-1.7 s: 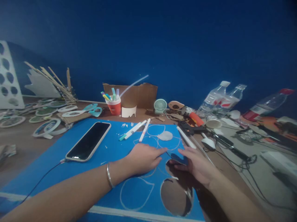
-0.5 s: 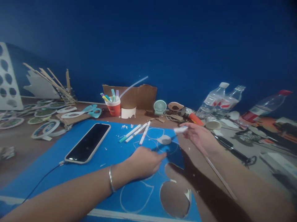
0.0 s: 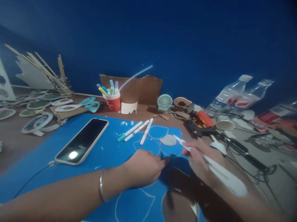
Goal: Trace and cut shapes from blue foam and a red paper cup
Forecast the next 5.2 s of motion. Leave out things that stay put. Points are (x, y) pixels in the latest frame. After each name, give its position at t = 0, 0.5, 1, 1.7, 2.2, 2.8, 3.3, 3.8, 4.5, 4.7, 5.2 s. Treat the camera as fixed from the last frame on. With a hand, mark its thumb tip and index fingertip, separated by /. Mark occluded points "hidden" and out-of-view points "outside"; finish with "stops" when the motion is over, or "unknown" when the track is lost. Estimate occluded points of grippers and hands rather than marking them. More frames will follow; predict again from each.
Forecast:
white craft knife: (209, 163) (183, 164) (182, 166) (186, 166) (188, 163) (189, 165) (190, 167) (198, 163) (203, 147) stops
left hand: (161, 169)/(165, 163) (156, 165)/(164, 157) (157, 165)/(165, 156) (157, 166)/(165, 157) (158, 164)/(164, 156) (158, 164)/(164, 158) stops
right hand: (189, 149)/(183, 146) (185, 164)/(181, 166) (183, 167)/(178, 169) (182, 163)/(178, 162) (181, 158)/(177, 159) (185, 160)/(179, 163) (187, 162)/(178, 164) (189, 158)/(185, 164) (187, 153)/(185, 148) (188, 154)/(185, 148) (189, 156)/(185, 149)

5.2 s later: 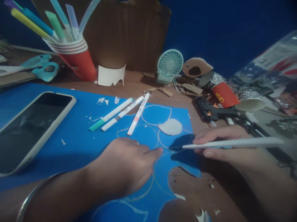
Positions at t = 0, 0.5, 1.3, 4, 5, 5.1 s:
white craft knife: (228, 144) (227, 143) (226, 140) (238, 125) (243, 136) (225, 131)
left hand: (150, 162)/(162, 151) (151, 161)/(162, 151) (149, 161)/(162, 152) (151, 159)/(163, 150) (190, 169)/(194, 141) (193, 166)/(196, 144)
right hand: (200, 155)/(195, 145) (196, 152)/(192, 144) (199, 155)/(191, 145) (207, 128)/(219, 136) (225, 123)/(212, 126) (214, 122)/(206, 116)

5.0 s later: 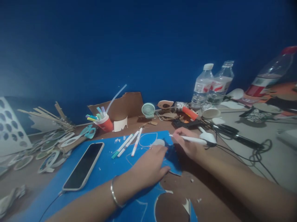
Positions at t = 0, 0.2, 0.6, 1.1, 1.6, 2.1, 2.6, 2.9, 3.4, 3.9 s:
white craft knife: (189, 139) (185, 138) (175, 141) (175, 141) (174, 141) (174, 141) (178, 130) (178, 132) (176, 135) (178, 135)
blue and white foam petal cutout: hidden hidden hidden hidden (169, 156) (171, 160) (161, 148) (160, 148) (161, 146) (166, 150)
left hand: (170, 169)/(169, 150) (174, 168)/(174, 152) (175, 167)/(175, 154) (176, 167)/(175, 156) (173, 157)/(176, 155) (172, 154)/(175, 156) (160, 140)/(162, 141) (158, 138)/(159, 138) (157, 137)/(156, 137) (162, 140)/(160, 142)
right hand: (175, 134)/(175, 138) (175, 135)/(173, 133) (175, 138)/(169, 136) (175, 138)/(169, 135) (174, 139)/(169, 135) (175, 139)/(169, 136) (178, 129)/(177, 121) (170, 138)/(170, 140) (165, 146)/(167, 145) (168, 142)/(168, 145)

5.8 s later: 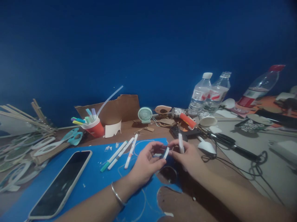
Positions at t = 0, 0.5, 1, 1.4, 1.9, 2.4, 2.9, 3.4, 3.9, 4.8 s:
white craft knife: (181, 144) (180, 145) (182, 147) (184, 149) (185, 143) (185, 146) (180, 152) (182, 155) (181, 156) (174, 166)
blue and white foam petal cutout: (166, 154) (162, 154) (159, 151) (161, 152) (164, 162) (165, 158) (164, 160) (164, 157) (161, 153) (159, 154)
left hand: (166, 159)/(163, 145) (164, 161)/(161, 144) (152, 143)/(158, 145) (154, 144)/(156, 147) (161, 156)/(167, 157) (165, 165)/(169, 150) (168, 167)/(169, 152) (165, 162)/(166, 148) (163, 159)/(161, 144) (158, 152)/(160, 141)
right hand: (167, 151)/(168, 148) (168, 153)/(167, 153) (169, 156)/(167, 155) (170, 155)/(169, 157) (172, 150)/(173, 154) (170, 151)/(169, 149) (171, 153)/(173, 157) (173, 154)/(173, 157) (172, 156)/(172, 160) (168, 172)/(172, 178)

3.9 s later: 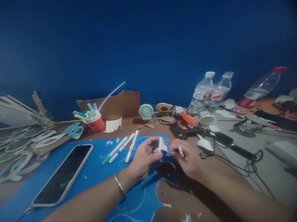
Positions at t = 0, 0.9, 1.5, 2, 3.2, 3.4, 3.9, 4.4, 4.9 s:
white craft knife: (181, 152) (173, 161) (181, 145) (186, 147) (182, 147) stops
blue and white foam petal cutout: (161, 149) (159, 149) (146, 136) (148, 140) (159, 147) stops
left hand: (163, 153)/(162, 140) (159, 147)/(160, 137) (140, 130)/(149, 129) (141, 131)/(156, 135) (158, 143)/(156, 140) stops
right hand: (172, 151)/(172, 155) (167, 166)/(172, 172) (170, 150)/(173, 153) (173, 138)/(178, 141) (170, 151)/(169, 153) (170, 152)/(170, 155) stops

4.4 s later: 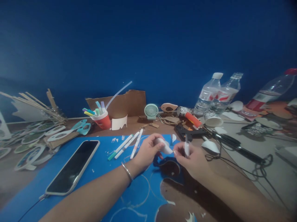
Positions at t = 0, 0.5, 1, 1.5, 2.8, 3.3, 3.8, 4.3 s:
white craft knife: (187, 148) (188, 147) (186, 148) (184, 149) (186, 151) (187, 149) (191, 149) (193, 146)
blue and white foam petal cutout: (165, 147) (164, 146) (165, 147) (167, 152) (170, 155) (161, 143) (146, 131) (154, 143)
thin petal-shaped backing film: hidden hidden hidden hidden hidden (169, 147) (174, 140) (178, 138)
left hand: (165, 143)/(163, 140) (164, 143)/(163, 140) (165, 143)/(164, 140) (168, 147)/(167, 146) (175, 165)/(175, 148) (161, 144)/(162, 134) (140, 129)/(147, 126) (149, 131)/(163, 135)
right hand: (175, 153)/(176, 155) (175, 151)/(175, 154) (175, 153)/(176, 156) (176, 156)/(177, 158) (174, 151)/(180, 155) (176, 145)/(181, 149) (180, 142)/(185, 145) (181, 136)/(186, 140)

